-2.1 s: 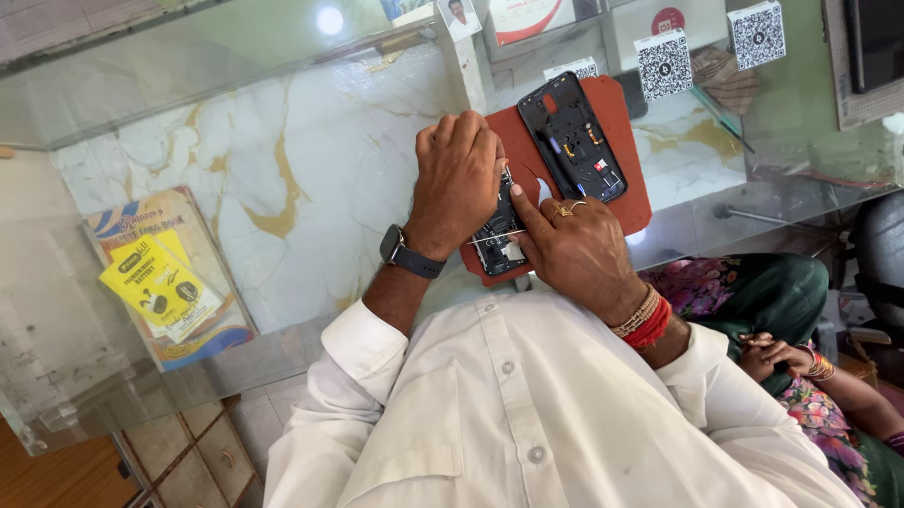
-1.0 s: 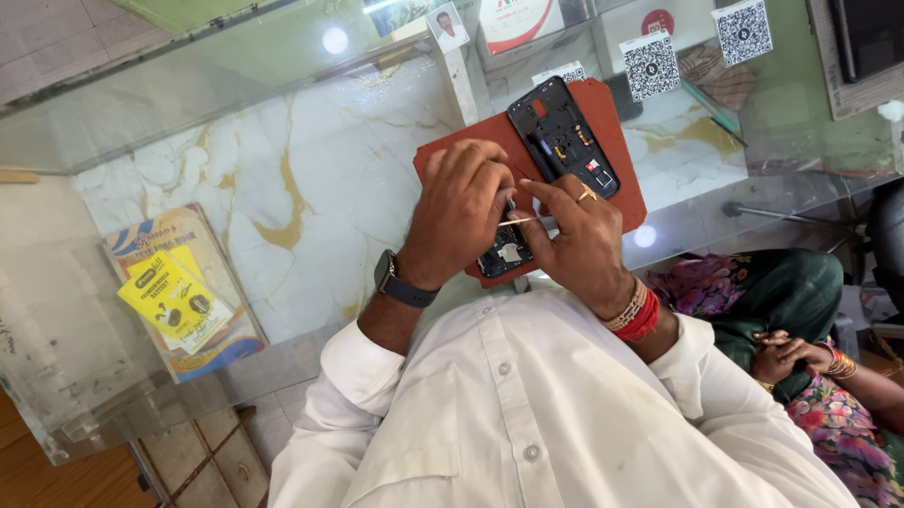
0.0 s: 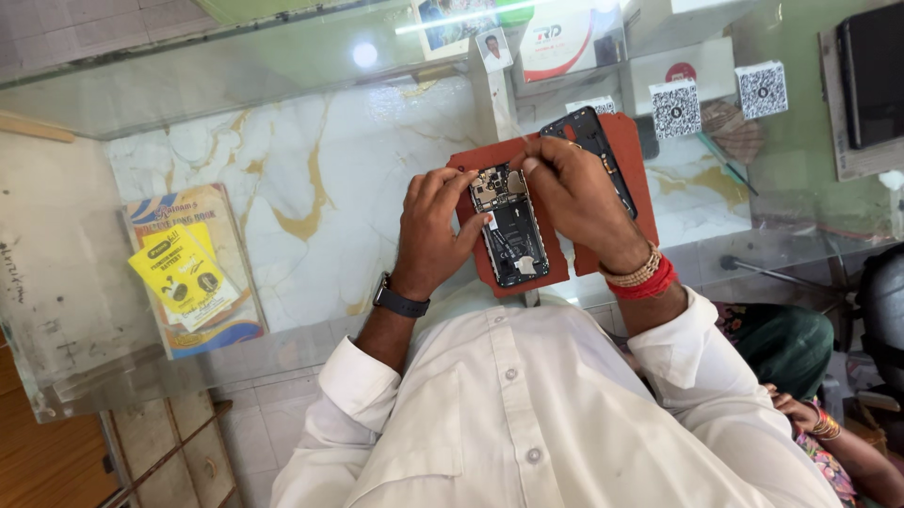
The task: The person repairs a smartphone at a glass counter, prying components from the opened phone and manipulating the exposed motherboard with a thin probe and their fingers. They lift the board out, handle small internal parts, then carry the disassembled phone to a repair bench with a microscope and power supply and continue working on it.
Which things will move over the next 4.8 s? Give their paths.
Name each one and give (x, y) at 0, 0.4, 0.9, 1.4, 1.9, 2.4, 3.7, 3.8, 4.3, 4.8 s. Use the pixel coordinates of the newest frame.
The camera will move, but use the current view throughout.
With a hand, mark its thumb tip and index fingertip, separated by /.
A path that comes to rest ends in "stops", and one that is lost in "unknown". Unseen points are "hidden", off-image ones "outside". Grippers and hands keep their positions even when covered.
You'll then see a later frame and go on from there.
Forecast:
thin probe stick: (551, 148) (560, 136) (571, 122) (555, 132) (543, 126) (550, 121) (554, 120) (552, 119) (552, 121) (560, 118)
left hand: (486, 217)/(472, 173) (486, 218)/(473, 179) (485, 217)/(472, 179) (485, 217)/(474, 179) (492, 220)/(470, 162) (492, 219)/(475, 166) (500, 184)/(491, 167) (498, 177)/(491, 164) (500, 174)/(499, 162) (516, 184)/(509, 165)
right hand: (530, 161)/(521, 165) (531, 140)/(531, 138) (539, 143)/(544, 140) (536, 135)/(542, 134) (529, 127)/(531, 123) (533, 127)/(541, 124) (535, 125)/(545, 118) (532, 124)/(543, 117) (530, 127)/(543, 122) (542, 122)/(550, 116)

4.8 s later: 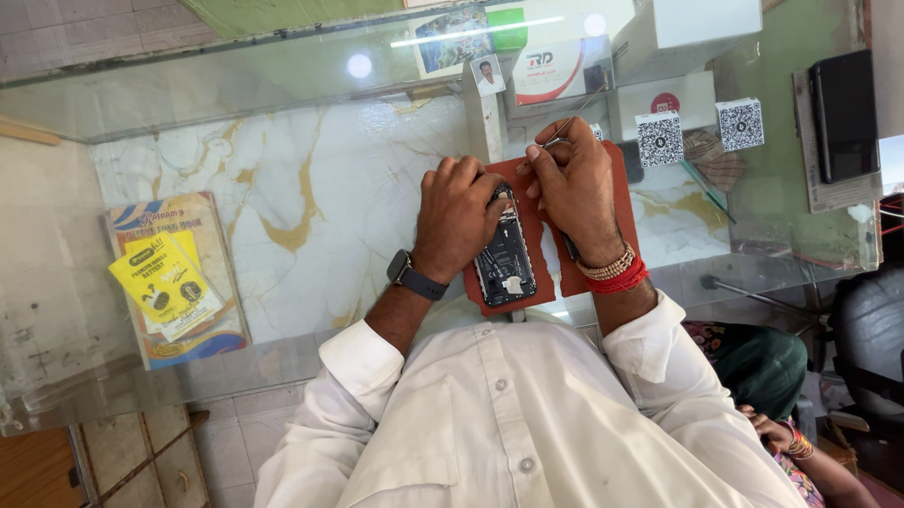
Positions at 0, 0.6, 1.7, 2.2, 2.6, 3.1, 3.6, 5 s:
phone motherboard: (501, 202) (499, 201) (496, 217) (500, 228) (499, 229) (509, 232) (510, 229) (563, 204)
thin probe stick: (549, 144) (563, 140) hidden (527, 284) (525, 293) (538, 319) (537, 312) (640, 207)
left hand: (506, 205)/(499, 186) (512, 215)/(495, 184) (498, 233)/(490, 200) (477, 262)/(469, 234) (477, 261)/(469, 234) (500, 262)/(484, 207) (492, 248)/(487, 199) (546, 234)/(544, 172)
right hand: (532, 147)/(540, 142) (545, 149)/(548, 144) (527, 216)/(517, 208) (533, 244)/(523, 238) (527, 247)/(523, 242) (533, 244)/(536, 251) (530, 250)/(533, 251) (584, 206)/(586, 200)

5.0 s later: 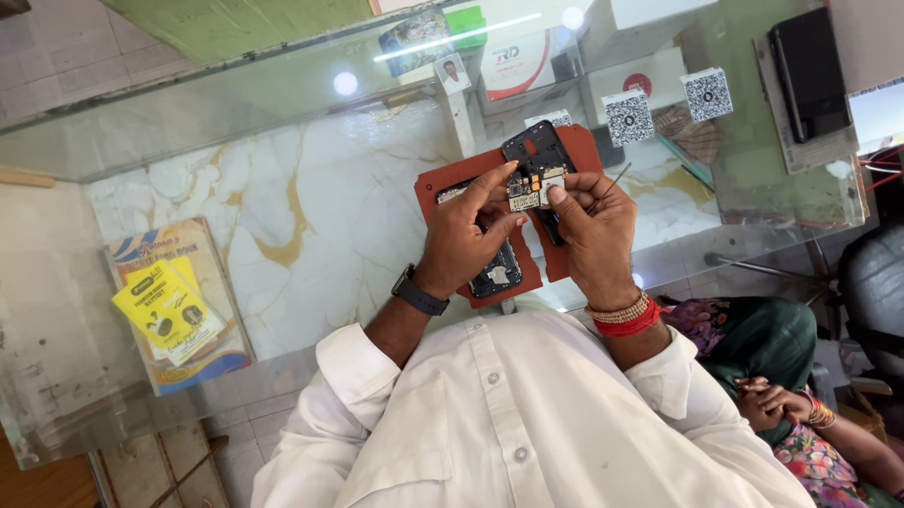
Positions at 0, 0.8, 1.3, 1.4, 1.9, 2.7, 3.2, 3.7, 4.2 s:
phone motherboard: (535, 189) (533, 192) (529, 191) (528, 191) (527, 197) (533, 208) (530, 212) (531, 220) (534, 224)
thin probe stick: (610, 185) (609, 190) (572, 222) (564, 228) (523, 264) (563, 258) (560, 259) (545, 253) (615, 198)
left hand: (522, 220)/(512, 160) (522, 224)/(510, 166) (512, 218)/(508, 167) (513, 216)/(508, 167) (511, 215)/(515, 182) (515, 220)/(518, 194) stops
right hand: (556, 189)/(559, 183) (555, 194)/(557, 186) (552, 196)/(562, 180) (542, 207)/(567, 182) (516, 222)/(519, 204) (526, 225)/(546, 219) (528, 231)/(543, 215) (510, 241)/(537, 205) (588, 196)/(579, 190)

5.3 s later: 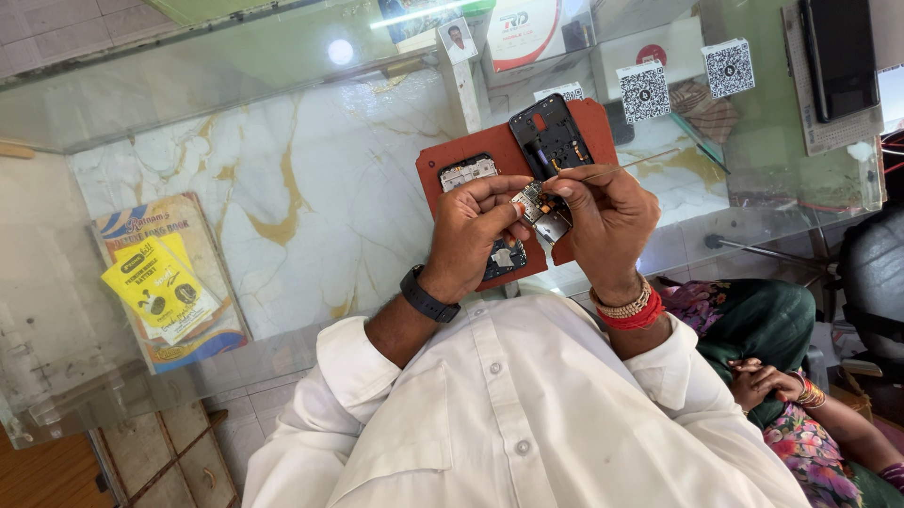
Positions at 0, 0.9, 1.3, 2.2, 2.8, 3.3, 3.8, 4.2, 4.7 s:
phone motherboard: (541, 213) (541, 214) (541, 214) (541, 215) (543, 215) (541, 215) (543, 213) (513, 194) (477, 210)
thin probe stick: (616, 168) (612, 170) (612, 168) (612, 168) (616, 171) (612, 169) (614, 169) (651, 157) (632, 159)
left hand: (517, 204)/(530, 181) (517, 206)/(532, 183) (517, 206)/(532, 184) (518, 207)/(531, 183) (519, 207)/(532, 183) (518, 208)/(532, 184) (520, 207)/(530, 181) (490, 196)/(494, 165) (459, 209)/(459, 189)
right hand: (564, 176)/(567, 175) (560, 176)/(565, 177) (561, 175)/(564, 176) (563, 176)/(565, 177) (565, 174)/(567, 175) (563, 176)/(566, 177) (572, 174)/(574, 175) (617, 161)/(609, 158) (613, 161)/(602, 159)

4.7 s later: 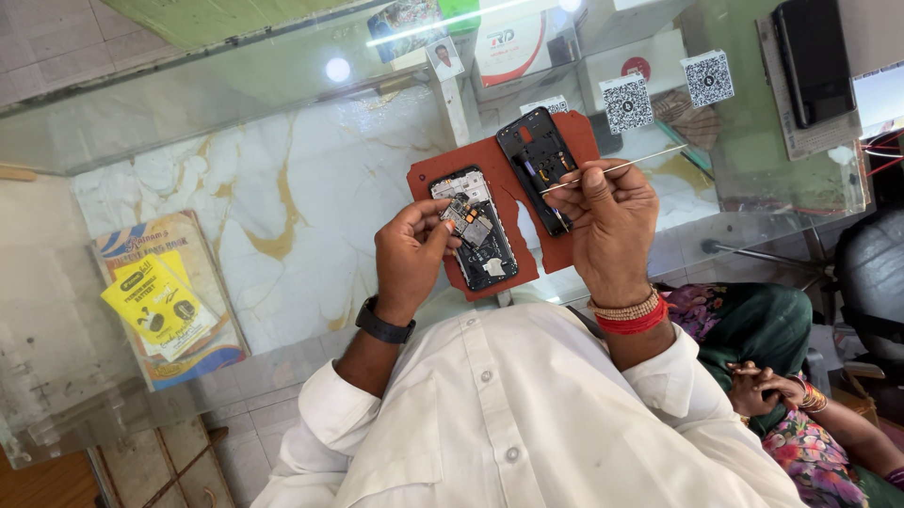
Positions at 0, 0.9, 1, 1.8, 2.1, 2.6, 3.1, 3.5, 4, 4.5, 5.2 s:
phone motherboard: (468, 222) (493, 227) (496, 230) (494, 232) (493, 233) (487, 223) stops
thin probe stick: (614, 168) (570, 187) (570, 189) (572, 199) (570, 200) (656, 183) (729, 178) (588, 237) hidden hidden hidden
left hand: (449, 221)/(450, 201) (472, 223)/(477, 216) (477, 226)/(491, 218) (476, 225)/(493, 221) (473, 225)/(490, 219) (426, 217)/(436, 216) (356, 247)/(365, 261) (373, 247)/(372, 247) (367, 257)/(371, 258) (369, 259)/(369, 263) (413, 236)/(417, 243)
right hand: (596, 170)/(586, 169) (547, 190)/(541, 193) (539, 195)/(536, 196) (531, 206)/(534, 201) (533, 207)/(534, 197) (617, 178)/(626, 172) (691, 170)/(695, 169) (579, 232)/(580, 227) (551, 306)/(539, 279) (529, 374)/(549, 357) (674, 235)/(673, 226)

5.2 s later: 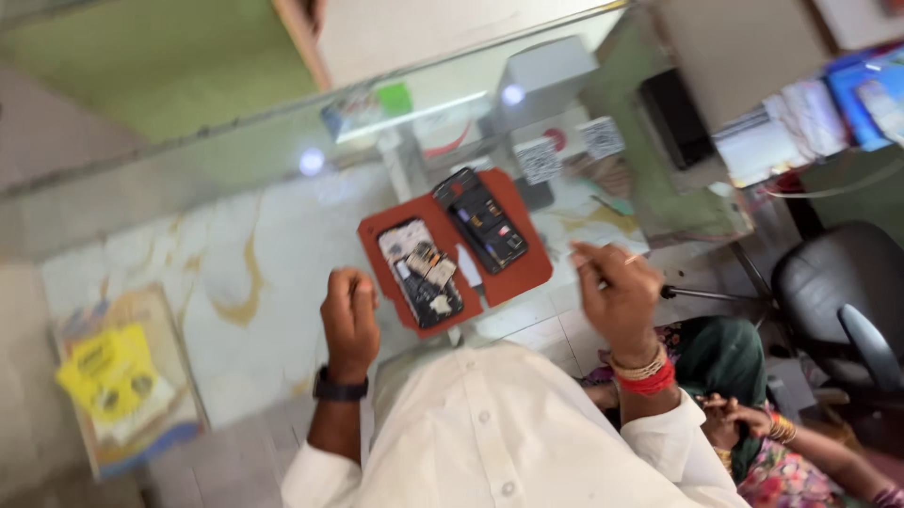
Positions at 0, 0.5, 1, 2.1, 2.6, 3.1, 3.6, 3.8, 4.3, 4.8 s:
phone motherboard: (431, 265) (431, 265) (431, 265) (431, 265) (431, 265) (431, 265) (431, 262) (431, 261) (430, 262) (492, 217)
thin probe stick: hidden (539, 206) (522, 220) (559, 160) (505, 196) (444, 237) (376, 283) hidden hidden hidden
left hand: (362, 279)/(367, 286) (353, 283)/(351, 276) (379, 276)/(376, 263) (343, 270)/(341, 270) (338, 273)/(328, 274) (382, 278)/(369, 272) (392, 287)/(394, 298) (350, 284)/(336, 314) (344, 277)/(337, 296) (348, 275)/(339, 294)
right hand: (579, 253)/(575, 244) (533, 218)/(535, 209) (535, 227)/(529, 218) (549, 184)/(557, 181) (548, 181)/(554, 180) (542, 216)/(531, 198) (435, 300)/(437, 252) (433, 287)/(431, 233) (432, 289)/(427, 235) (495, 239)/(503, 183)

